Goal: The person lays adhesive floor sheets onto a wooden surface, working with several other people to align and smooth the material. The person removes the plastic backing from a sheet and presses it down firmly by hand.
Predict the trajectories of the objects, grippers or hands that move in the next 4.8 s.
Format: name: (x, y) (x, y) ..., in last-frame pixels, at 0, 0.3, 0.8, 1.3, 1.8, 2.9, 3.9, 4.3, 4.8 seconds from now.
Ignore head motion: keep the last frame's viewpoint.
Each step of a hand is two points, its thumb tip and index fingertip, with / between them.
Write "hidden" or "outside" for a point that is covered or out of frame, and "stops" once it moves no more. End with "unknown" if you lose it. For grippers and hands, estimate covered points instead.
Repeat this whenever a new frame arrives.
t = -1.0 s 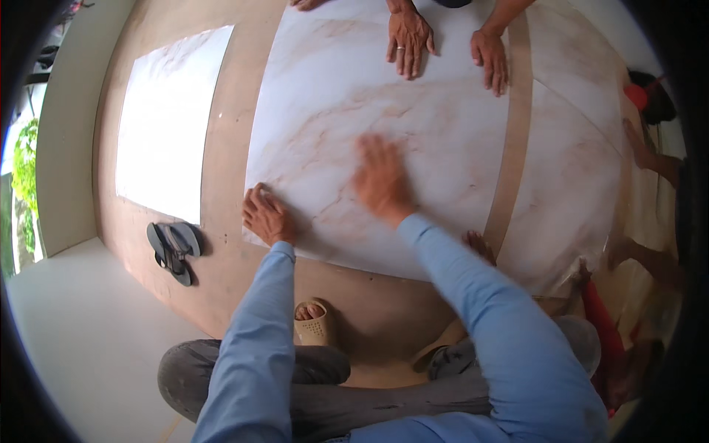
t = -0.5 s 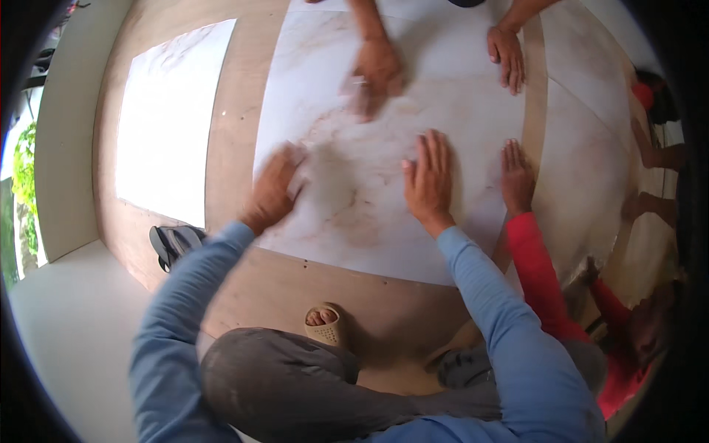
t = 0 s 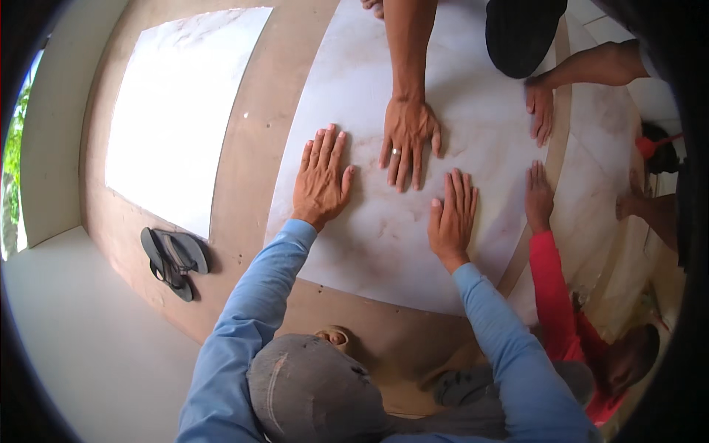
left hand: (352, 168)/(342, 133) (352, 118)/(341, 86) (360, 50)/(340, 23) (348, 30)/(332, 9) unknown

